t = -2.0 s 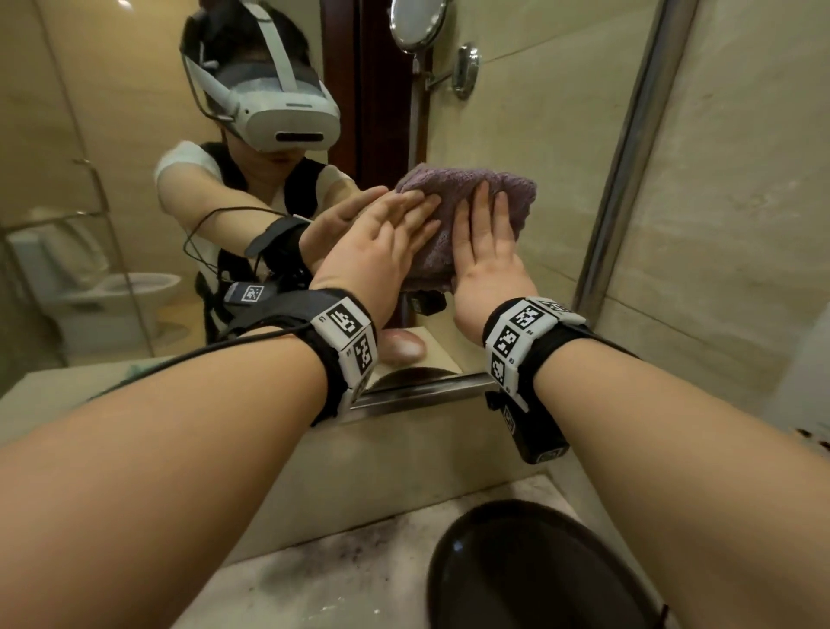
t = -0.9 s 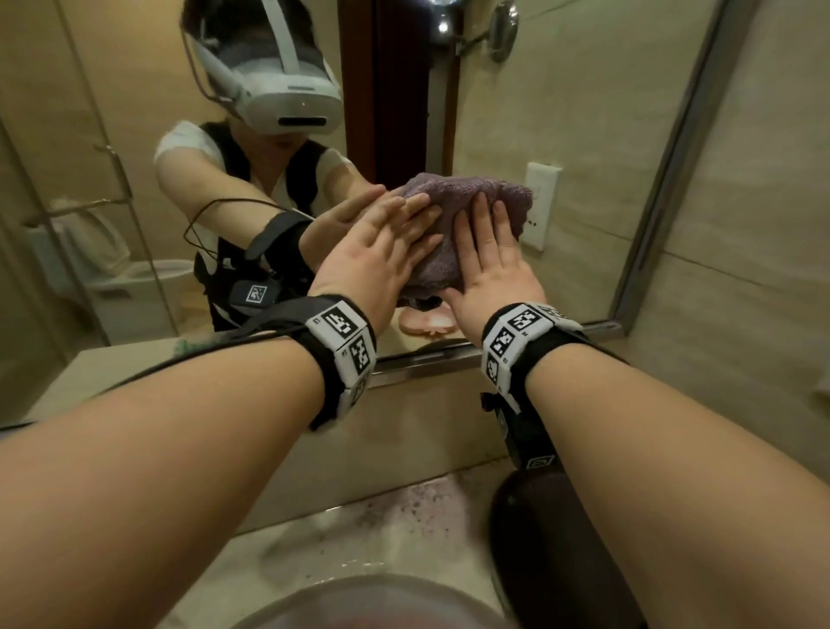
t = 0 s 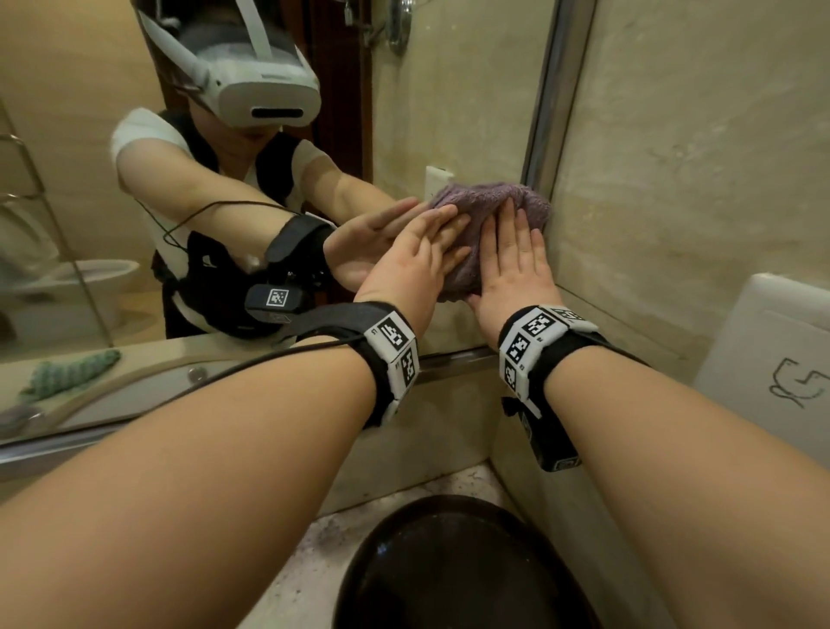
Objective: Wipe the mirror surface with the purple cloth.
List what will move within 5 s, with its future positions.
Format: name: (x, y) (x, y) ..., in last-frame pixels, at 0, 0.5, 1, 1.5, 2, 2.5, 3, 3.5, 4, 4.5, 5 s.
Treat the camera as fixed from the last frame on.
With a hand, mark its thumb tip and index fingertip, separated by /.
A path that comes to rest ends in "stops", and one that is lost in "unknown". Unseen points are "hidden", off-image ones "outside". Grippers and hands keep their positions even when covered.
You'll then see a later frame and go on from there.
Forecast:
purple cloth: (485, 236) (327, 274) (154, 319) (339, 301) (473, 306) (447, 367) (384, 384) (256, 412) (112, 442) (6, 467) outside
left hand: (447, 295)/(476, 233) (278, 348)/(308, 282) (81, 412)/(138, 348) (287, 373)/(324, 326) (438, 356)/(457, 312) (418, 406)/(430, 358) (350, 426)/(364, 370) (210, 459)/(233, 397) (51, 499)/(92, 424) outside outside
right hand: (462, 287)/(491, 212) (312, 334)/(331, 247) (150, 388)/(154, 289) (337, 347)/(348, 271) (481, 332)/(478, 280) (468, 393)/(450, 355) (413, 411)/(388, 369) (285, 443)/(264, 392) (146, 487)/(137, 423) (44, 512)/(44, 446) outside

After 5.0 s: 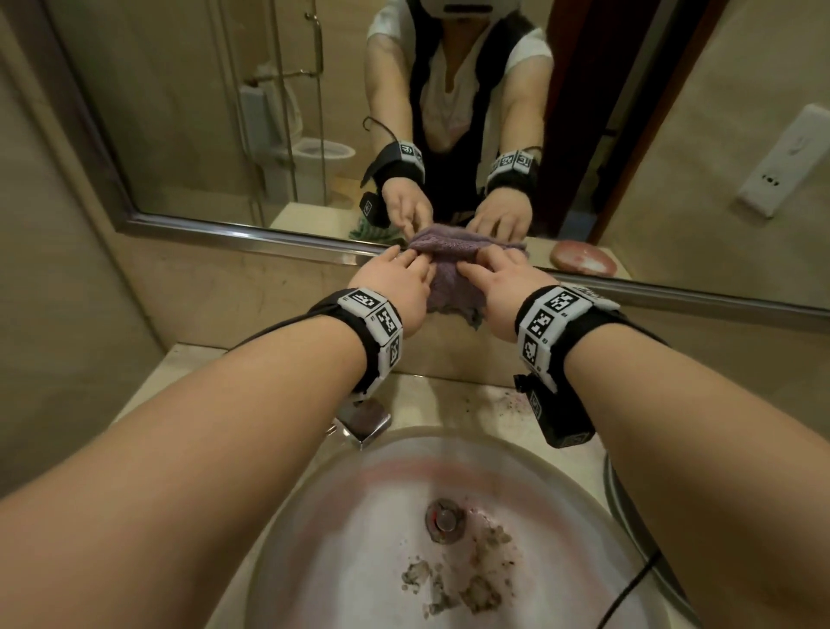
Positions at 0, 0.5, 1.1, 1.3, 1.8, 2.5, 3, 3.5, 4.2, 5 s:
purple cloth: (455, 271) (327, 253) (182, 226) (172, 217) (193, 198) (431, 217) (553, 218) (459, 182) (173, 114) (245, 75)
left hand: (424, 289)/(437, 254) (291, 268)/(314, 233) (151, 247)/(159, 207) (154, 250)/(149, 201) (193, 240)/(174, 182) (395, 251)/(423, 212) (509, 256)/(540, 211) (410, 222)/(444, 173) (150, 164)/(159, 110) (208, 138)/(225, 77)
right hand: (475, 306)/(456, 255) (348, 285)/(329, 235) (197, 269)/(180, 214) (185, 259)/(166, 203) (205, 236)/(183, 183) (453, 252)/(430, 204) (584, 258)/(555, 205) (476, 238)/(461, 167) (201, 168)/(156, 98) (280, 135)/(235, 58)

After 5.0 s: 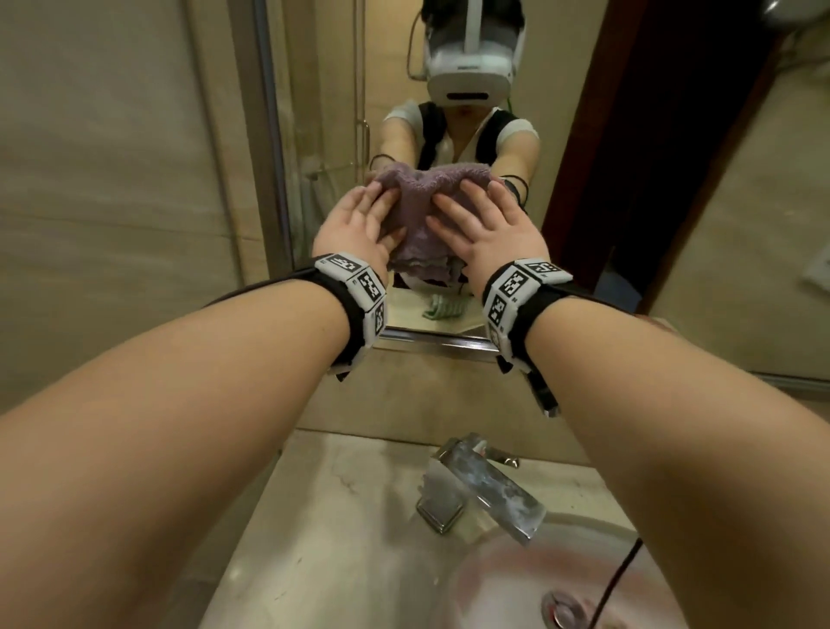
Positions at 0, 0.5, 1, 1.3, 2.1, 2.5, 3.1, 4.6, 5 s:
purple cloth: (429, 222) (616, 215) (726, 214) (689, 203) (383, 155) (329, 143) (468, 126) (681, 86) (522, 64)
left hand: (396, 269)/(406, 221) (571, 265)/(590, 219) (684, 255)/(692, 214) (645, 246)/(656, 206) (353, 176)/(363, 148) (300, 172)/(305, 139) (429, 161)/(439, 123) (649, 86)/(652, 37) (488, 69)/(493, 27)
right hand: (455, 265)/(424, 210) (647, 265)/(615, 210) (744, 278)/(719, 208) (706, 271)/(682, 197) (397, 220)/(376, 149) (341, 212)/(320, 136) (483, 198)/(452, 119) (662, 176)/(664, 70) (530, 154)/(514, 48)

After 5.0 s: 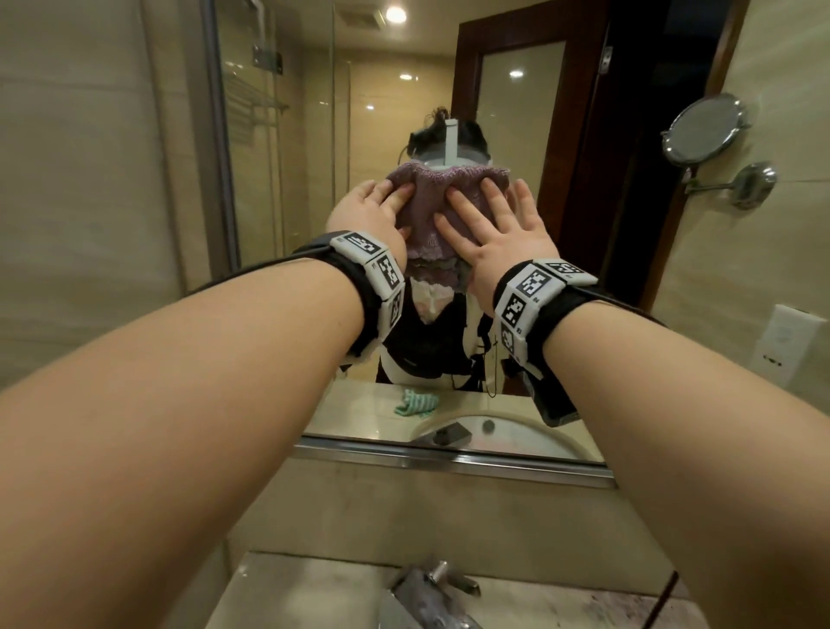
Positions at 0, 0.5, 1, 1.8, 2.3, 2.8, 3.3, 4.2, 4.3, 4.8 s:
purple cloth: (441, 220) (316, 205) (318, 202) (560, 183) (625, 174) (510, 138) (301, 110) (321, 127) (324, 123) (398, 166)
left hand: (411, 226)/(416, 193) (266, 208)/(269, 169) (270, 220)/(282, 188) (556, 196)/(560, 153) (626, 194)/(631, 143) (491, 154)/(490, 107) (249, 134)/(262, 101) (245, 106)/(251, 78) (260, 129)/(262, 89) (389, 169)/(357, 160)
right hand: (456, 286)/(433, 209) (315, 276)/(290, 195) (326, 269)/(300, 191) (597, 242)/(586, 166) (662, 237)/(653, 156) (533, 204)/(517, 117) (286, 158)/(281, 89) (322, 114)/(305, 67) (323, 98)/(311, 57) (396, 58)/(374, 37)

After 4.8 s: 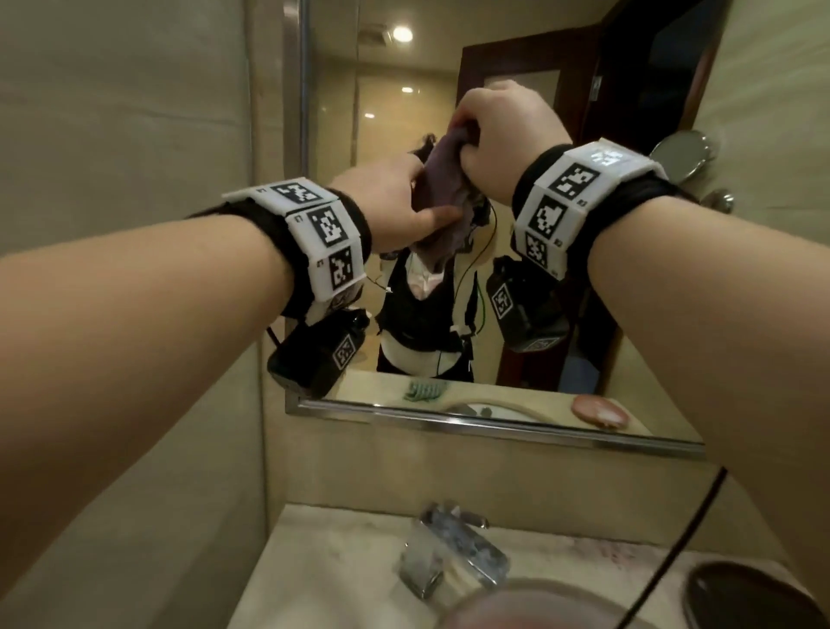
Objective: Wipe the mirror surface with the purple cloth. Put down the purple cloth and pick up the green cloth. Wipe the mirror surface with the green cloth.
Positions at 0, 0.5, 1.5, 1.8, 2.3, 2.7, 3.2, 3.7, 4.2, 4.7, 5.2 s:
purple cloth: (445, 192) (487, 336) outside outside outside outside outside outside hidden hidden hidden
green and white zigzag cloth: hidden outside outside outside outside outside outside (473, 546) (401, 254) (378, 121) (375, 97)
left hand: (460, 202)/(431, 192) (554, 421)/(517, 357) outside outside outside outside outside (428, 477)/(438, 469) (363, 210)/(393, 197) (353, 141)/(352, 73) (375, 128)/(357, 52)
right hand: (467, 134)/(450, 116) (606, 338)/(564, 306) outside outside outside outside outside (511, 488)/(489, 478) (436, 208)/(430, 214) (397, 76)/(398, 80) (390, 135)/(372, 85)

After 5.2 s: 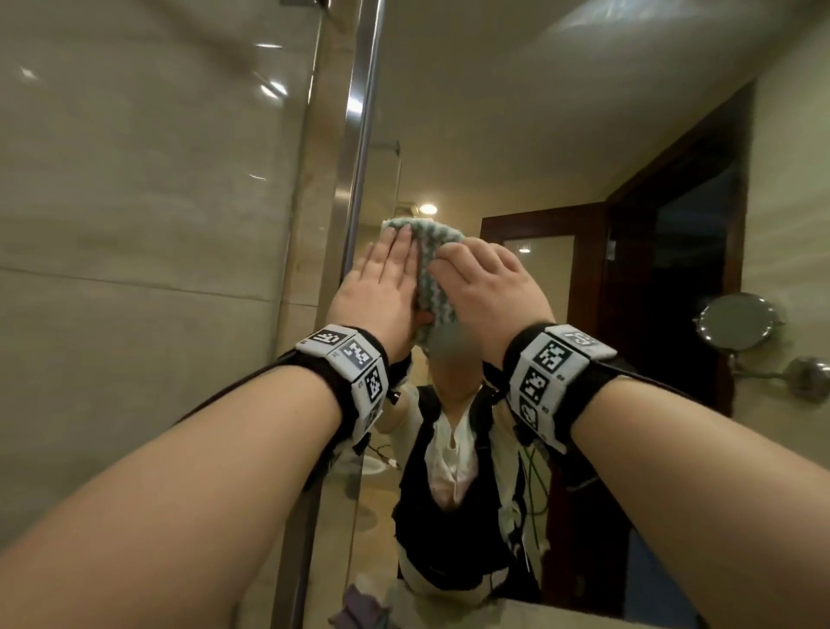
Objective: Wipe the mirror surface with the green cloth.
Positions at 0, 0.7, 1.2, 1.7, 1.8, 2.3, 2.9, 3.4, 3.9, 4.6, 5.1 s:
green and white zigzag cloth: (432, 275) (410, 262) (532, 281) (788, 317) outside (815, 332) (502, 321) (378, 320) (490, 341) (817, 403) (751, 411)
left hand: (426, 305)/(412, 230) (398, 289)/(378, 203) (517, 309)/(495, 222) (752, 346)/(740, 250) (794, 353)/(782, 257) (772, 358)/(764, 263) (480, 347)/(461, 259) (367, 350)/(359, 265) (480, 366)/(454, 276) (779, 423)/(759, 326) (709, 436)/(690, 340)
right hand: (448, 316)/(428, 262) (403, 280)/(406, 222) (527, 302)/(526, 240) (763, 344)/(770, 276) (805, 351)/(811, 283) (787, 356)/(792, 286) (495, 343)/(492, 280) (352, 346)/(373, 281) (486, 360)/(486, 296) (797, 430)/(809, 359) (736, 437)/(731, 360)

